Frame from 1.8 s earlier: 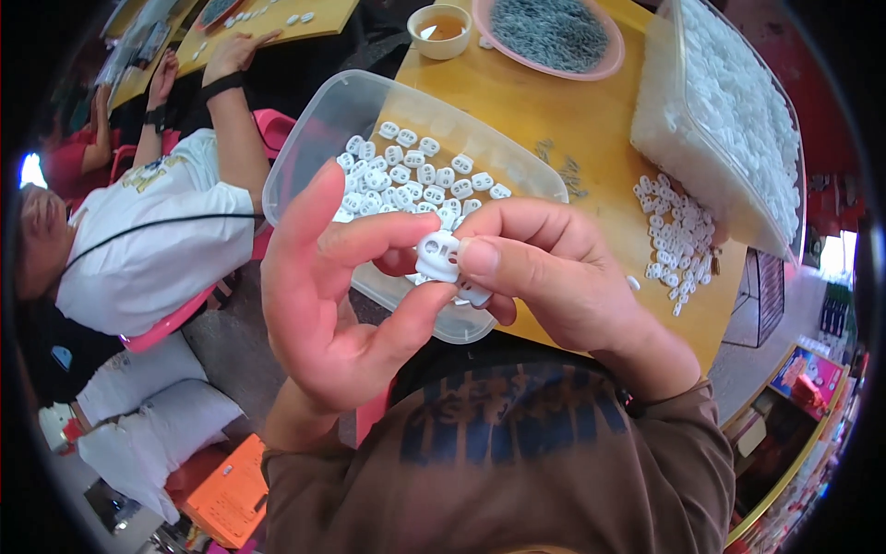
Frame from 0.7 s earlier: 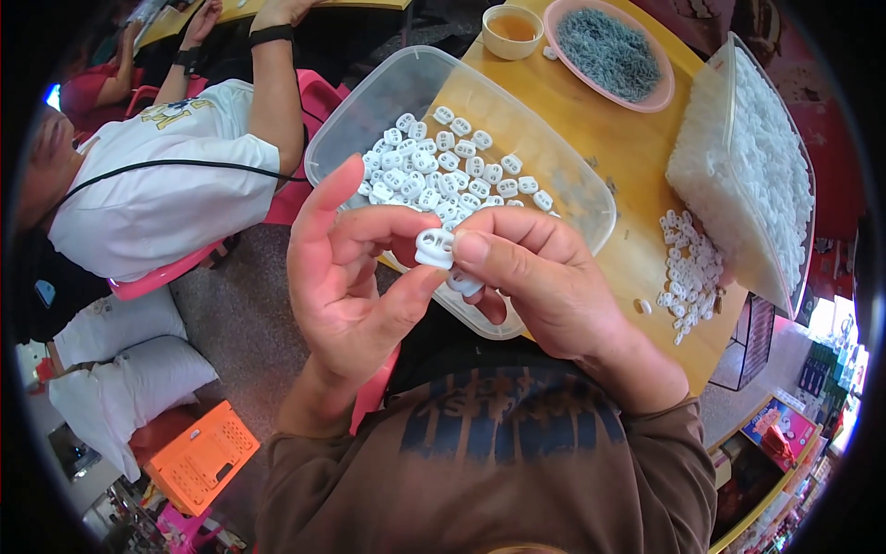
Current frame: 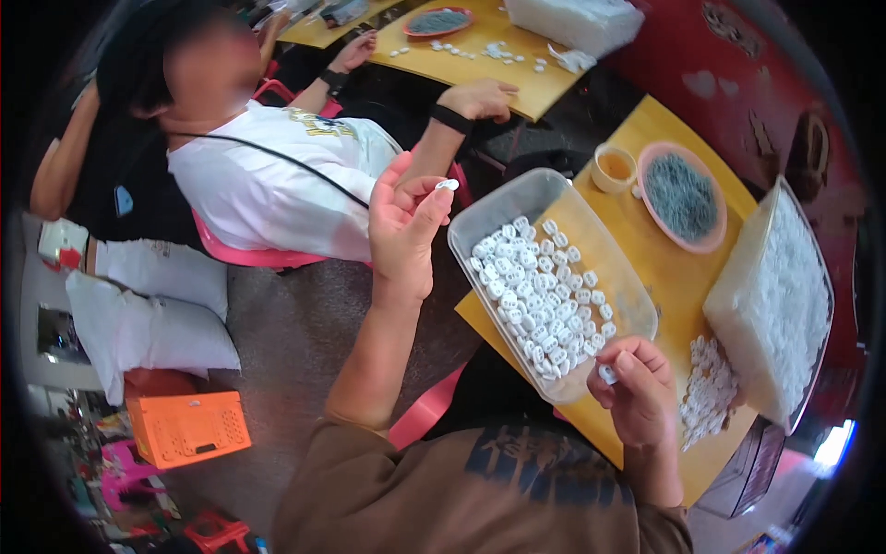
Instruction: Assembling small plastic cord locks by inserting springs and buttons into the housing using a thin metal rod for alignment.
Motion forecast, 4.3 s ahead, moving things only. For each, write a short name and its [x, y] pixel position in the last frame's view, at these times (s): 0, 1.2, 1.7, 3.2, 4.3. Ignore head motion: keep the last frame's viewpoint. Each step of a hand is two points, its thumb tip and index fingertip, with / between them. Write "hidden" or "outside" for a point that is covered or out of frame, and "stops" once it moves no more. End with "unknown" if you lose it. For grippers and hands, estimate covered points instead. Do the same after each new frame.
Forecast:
white assembled cord lock: [447, 186] [664, 446] [667, 450] [677, 351] hidden
white assembled cord lock: [606, 374] hidden hidden [665, 431] hidden
left hand: [441, 190]/[409, 155] [650, 445]/[670, 442] [654, 460]/[663, 455] [670, 359]/[680, 339] [653, 349]/[654, 344]
right hand: [624, 354]/[607, 361] [606, 524]/[589, 522] [611, 526]/[593, 524] [660, 451]/[668, 420] [590, 348]/[587, 312]

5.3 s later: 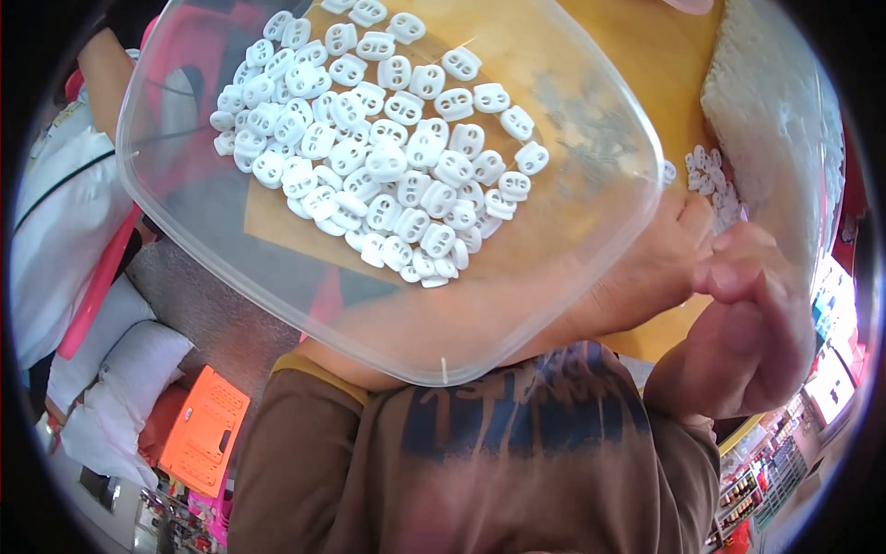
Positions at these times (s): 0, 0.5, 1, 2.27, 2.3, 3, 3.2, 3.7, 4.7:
white oval cord lock housing: [658, 268] [658, 268] [658, 268] [658, 268] [658, 268] [658, 268] [658, 268] [658, 279] [689, 340]
left hand: [670, 255]/[674, 242] [638, 324]/[662, 321] [474, 298]/[507, 262] [316, 366]/[299, 342] [320, 373]/[299, 353] [602, 283]/[627, 269] [611, 276]/[635, 264] [650, 281]/[668, 274] [695, 325]/[686, 311]
right hand: [740, 309]/[748, 255] [754, 530]/[751, 525] [745, 527]/[739, 518] [505, 393]/[510, 395] [510, 392]/[516, 394] [673, 315]/[682, 312] [673, 312]/[683, 309] [679, 316]/[693, 314] [684, 349]/[700, 337]

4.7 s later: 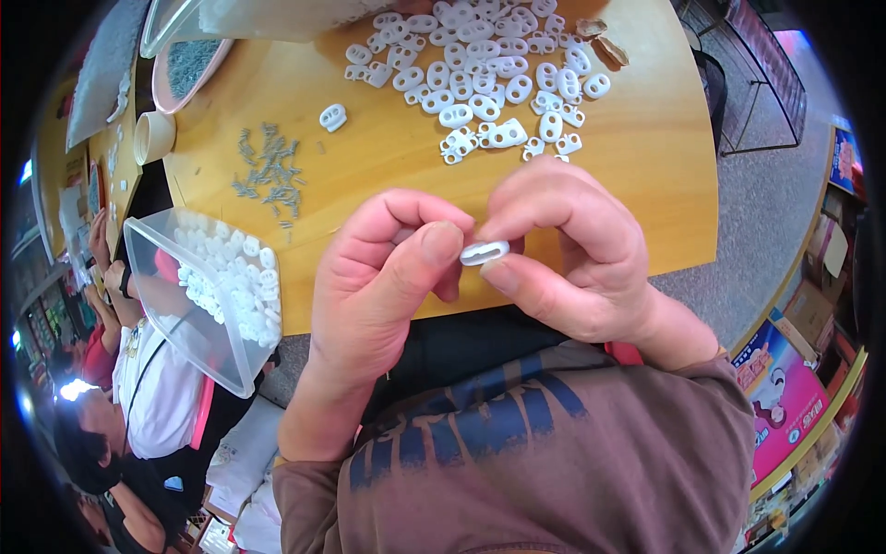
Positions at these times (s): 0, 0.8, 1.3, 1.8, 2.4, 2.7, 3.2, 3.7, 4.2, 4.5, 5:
white oval cord lock housing: [485, 252] [473, 218] [476, 220] [471, 230] [460, 234] [455, 236] [447, 240] stops
white cord lock button: [454, 147] [456, 140] [441, 147] [417, 182] [403, 281] [384, 295] [371, 333] [362, 337] [362, 331] [341, 335] [300, 358]
left hand: [442, 230]/[449, 215] [441, 157]/[436, 139] [439, 158]/[427, 142] [400, 179]/[400, 164] [378, 286]/[378, 247] [378, 312]/[378, 280] [367, 343]/[369, 326] [358, 347]/[361, 329] [358, 339]/[360, 321] [333, 341]/[337, 324] [283, 355]/[299, 340]
right hand: [498, 268]/[494, 236] [510, 238]/[493, 224] [504, 231]/[497, 222] [487, 242]/[479, 218] [429, 300]/[419, 278] [411, 294]/[412, 281] [341, 150]/[327, 143] [336, 138]/[348, 130] [349, 129]/[357, 121] [345, 142]/[358, 130] [345, 113]/[357, 104]

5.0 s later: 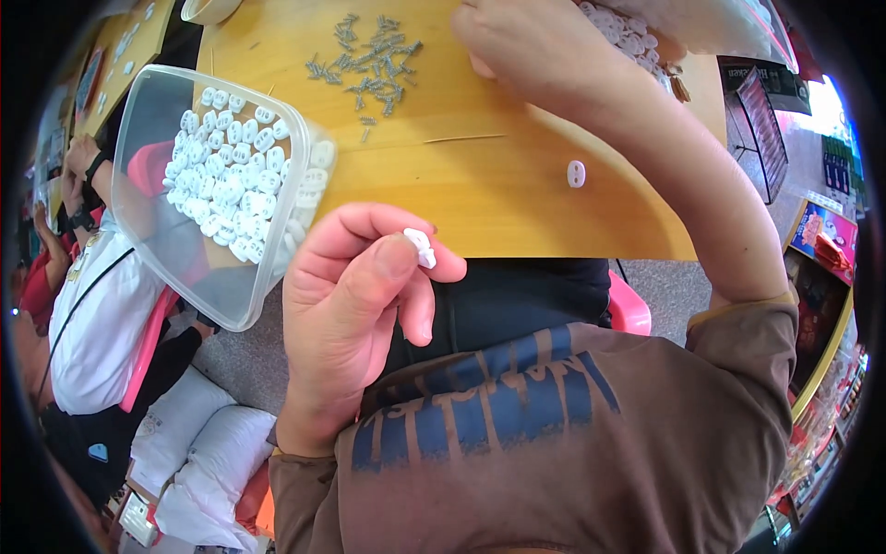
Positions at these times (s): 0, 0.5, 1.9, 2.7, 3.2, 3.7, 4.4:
white cord lock button: [419, 248] [408, 245] [457, 189] [450, 190] [421, 183] [434, 187] [444, 191]
small metal spring: hidden hidden [479, 195] [469, 195] [439, 188] [456, 194] [466, 198]
left hand: [395, 239]/[415, 227] [385, 242]/[405, 224] [446, 185]/[437, 154] [442, 197]/[430, 164] [414, 193]/[406, 167] [424, 193]/[417, 164] [432, 202]/[423, 172]
right hand: [491, 42]/[500, 40] [488, 51]/[505, 57] [504, 198]/[495, 164] [485, 198]/[474, 166] [461, 192]/[442, 156] [481, 201]/[461, 167] [488, 197]/[471, 173]

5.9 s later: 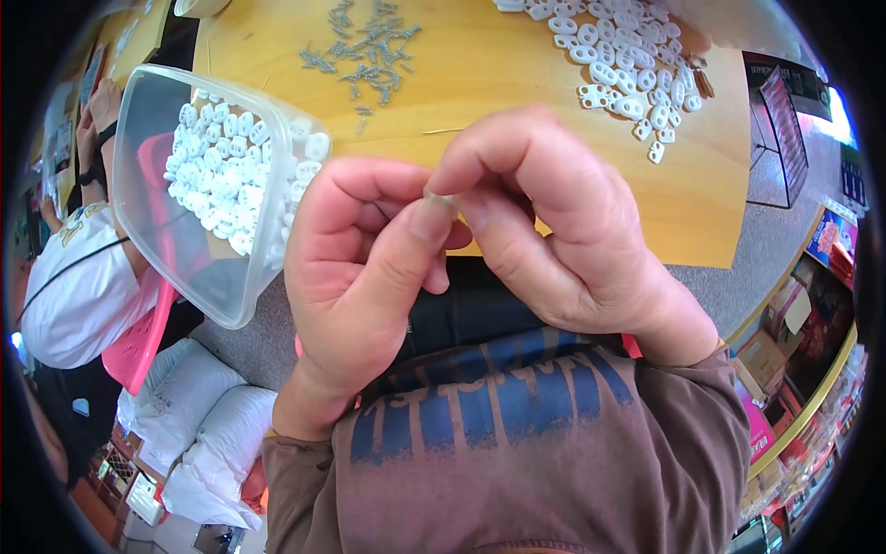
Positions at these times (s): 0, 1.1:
left hand: [435, 214]/[425, 181] [405, 215]/[411, 173]
right hand: [483, 191]/[450, 183] [471, 207]/[443, 164]

